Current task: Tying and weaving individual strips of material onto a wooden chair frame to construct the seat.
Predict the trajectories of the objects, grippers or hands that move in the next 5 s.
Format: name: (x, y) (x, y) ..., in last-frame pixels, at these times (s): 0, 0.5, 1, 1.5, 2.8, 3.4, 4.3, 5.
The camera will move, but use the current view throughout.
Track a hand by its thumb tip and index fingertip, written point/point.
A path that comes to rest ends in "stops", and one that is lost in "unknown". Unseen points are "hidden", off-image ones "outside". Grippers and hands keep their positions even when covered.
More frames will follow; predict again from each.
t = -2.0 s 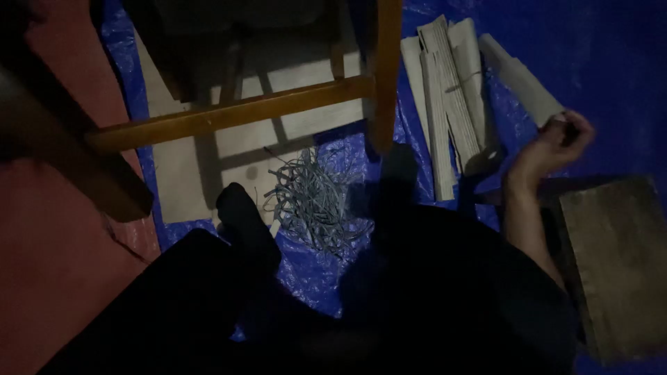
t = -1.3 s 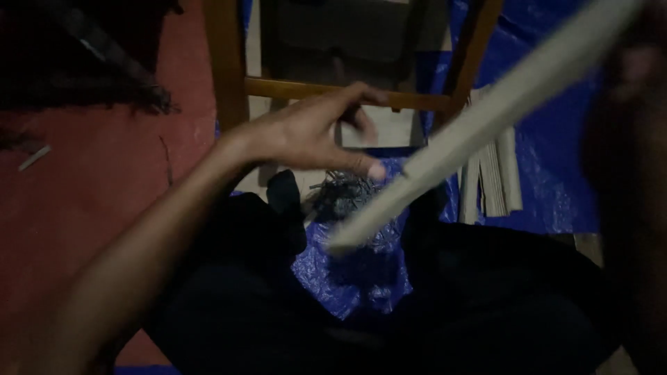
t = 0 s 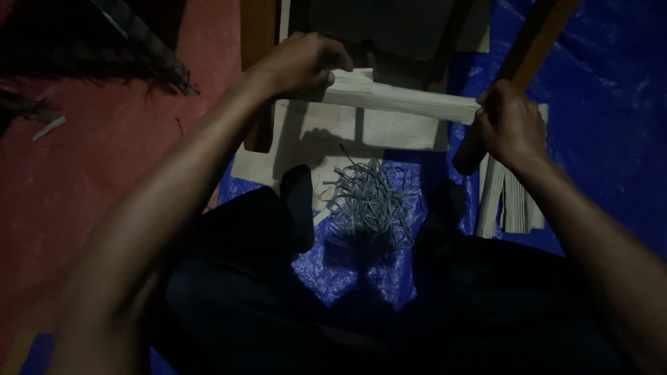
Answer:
folded cardboard strip: (386, 97) (378, 104) (385, 106) (378, 108) (371, 104) (371, 104) (371, 104) (357, 95)
grey raffia tie string: hidden hidden hidden hidden (367, 142) (381, 124) (455, 53) (374, 82)
left hand: (327, 79)/(348, 66) (351, 104)/(352, 85) (346, 103)/(360, 81) (353, 106)/(362, 74) (363, 94)/(364, 85) (380, 165)/(384, 149) (319, 51)/(319, 49) (360, 102)/(358, 77)
right hand: (484, 115)/(488, 104) (454, 127)/(455, 102) (460, 128)/(459, 110) (411, 186)/(396, 176) (370, 138)/(361, 141) (376, 125)/(376, 135) (456, 51)/(437, 70) (397, 86)/(390, 75)

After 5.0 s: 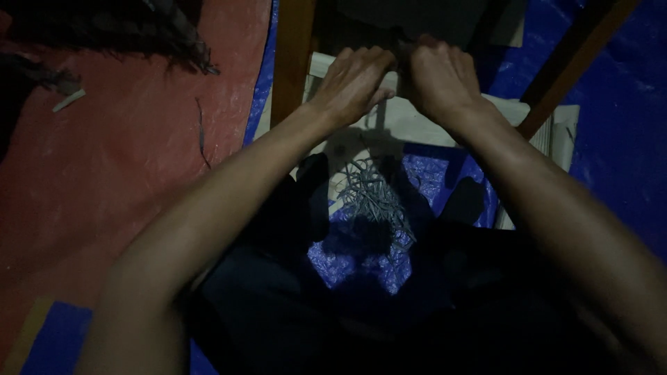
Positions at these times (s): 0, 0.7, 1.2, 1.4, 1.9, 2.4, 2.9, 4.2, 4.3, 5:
folded cardboard strip: (394, 83) (398, 80) (408, 83) (408, 82) (408, 85) (401, 87) (401, 84) (421, 86) stops
grey raffia tie string: (403, 71) (403, 70) (407, 72) (406, 73) (405, 81) (400, 81) (395, 95) (390, 91) stops
left hand: (387, 91)/(388, 65) (386, 90)/(386, 69) (382, 102)/(387, 71) (379, 88)/(383, 67) (385, 90)/(386, 56) (371, 115)/(354, 105) (390, 123)/(385, 141) (395, 52)/(381, 49) (393, 57)/(383, 61) (399, 53)/(393, 74)
right hand: (427, 77)/(421, 65) (418, 70)/(417, 54) (414, 81)/(420, 72) (409, 85)/(416, 66) (411, 94)/(405, 70) (411, 90)/(401, 72) (406, 93)/(410, 53) (371, 128)/(373, 133) (373, 122)/(371, 130) (362, 124)/(354, 122)

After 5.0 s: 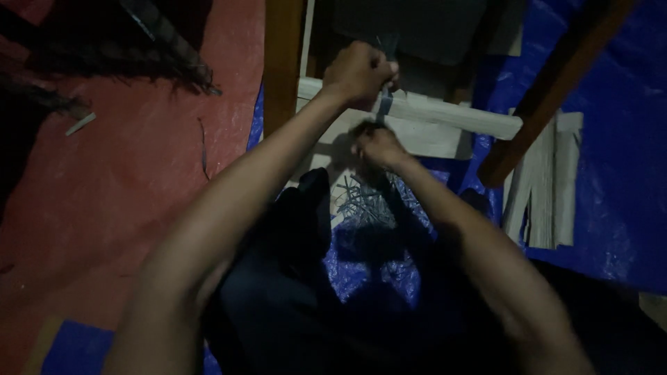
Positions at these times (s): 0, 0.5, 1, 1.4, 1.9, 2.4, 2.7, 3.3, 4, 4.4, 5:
grey raffia tie string: (385, 102) (388, 86) (386, 80) (384, 75) (385, 72) (386, 71) (387, 73) (388, 71) (384, 77) (386, 85) (389, 83)
left hand: (392, 66)/(388, 85) (390, 61)/(383, 72) (386, 64)/(375, 70) (388, 51)/(381, 44) (397, 37)/(386, 35) (374, 73)/(376, 69) (371, 82)/(371, 67) (378, 89)/(376, 64) (374, 84)/(372, 62) (383, 83)/(377, 83) (370, 94)/(374, 86)
right hand: (360, 134)/(352, 132) (409, 94)/(406, 98) (392, 79)/(387, 65) (389, 76)/(385, 74) (384, 79)/(381, 81) (386, 69)/(385, 84) (389, 68)/(391, 82) (390, 73)/(392, 84) (394, 82)/(397, 73) (404, 85)/(395, 71) (402, 69)/(401, 66)

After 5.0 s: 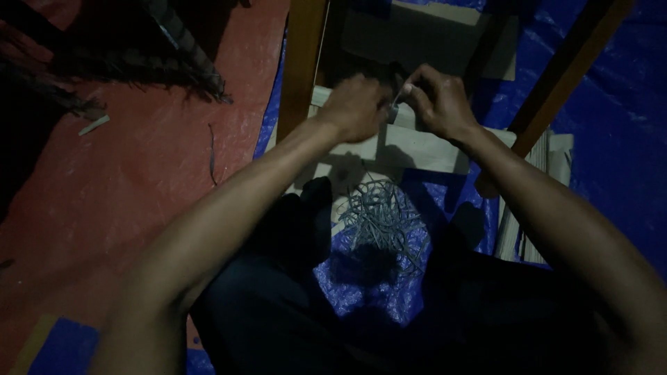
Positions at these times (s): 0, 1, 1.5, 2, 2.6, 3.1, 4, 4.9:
left hand: (377, 111)/(381, 104) (380, 125)/(366, 124) (385, 127)/(382, 125) (379, 126)/(378, 121) (386, 126)/(373, 128) (389, 122)/(376, 124) (380, 113)/(388, 108) (387, 93)/(382, 85)
right hand: (408, 90)/(408, 87) (393, 100)/(398, 109) (393, 91)/(405, 100) (401, 106)/(399, 105) (399, 100)/(399, 99) (398, 101)/(396, 98) (394, 96)/(396, 93) (394, 110)/(387, 104)

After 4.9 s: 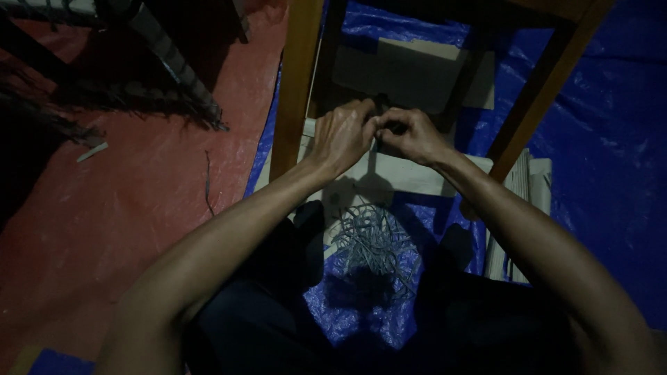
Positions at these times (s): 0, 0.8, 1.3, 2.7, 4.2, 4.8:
left hand: (373, 121)/(370, 113) (364, 124)/(363, 121) (369, 133)/(369, 121) (370, 137)/(364, 117) (379, 136)/(369, 121) (369, 134)/(367, 133)

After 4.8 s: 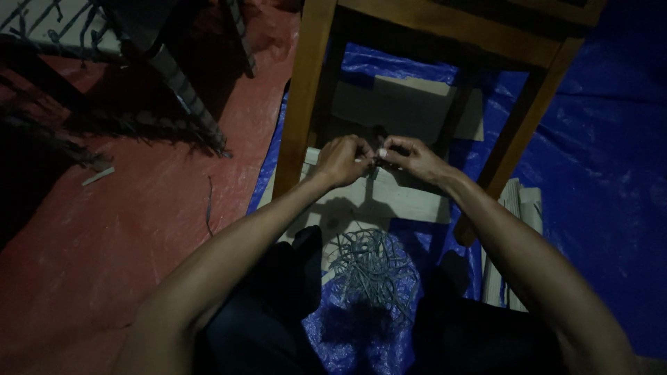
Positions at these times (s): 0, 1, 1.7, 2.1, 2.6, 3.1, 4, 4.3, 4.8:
folded cardboard strip: (392, 175) (392, 175) (392, 175) (392, 175) (392, 175) (392, 175) (396, 185) (413, 201) (400, 193)
grey raffia tie string: (375, 161) (376, 168) (377, 169) (378, 170) (378, 169) (377, 173) (378, 168) (387, 171) (382, 170)
left hand: (369, 162)/(367, 161) (366, 158)/(370, 160) (367, 160)/(371, 163) (368, 162)/(370, 162) (368, 161)/(366, 161) (366, 161)/(363, 161) (361, 168)/(364, 150) (338, 184)/(345, 168) (361, 174)/(366, 160)
right hand: (380, 157)/(381, 156) (384, 162)/(384, 159) (386, 161)/(382, 161) (384, 162)/(381, 161) (390, 165)/(388, 166) (389, 168)/(391, 174) (403, 180)/(410, 171) (443, 199)/(442, 182) (400, 167)/(406, 158)

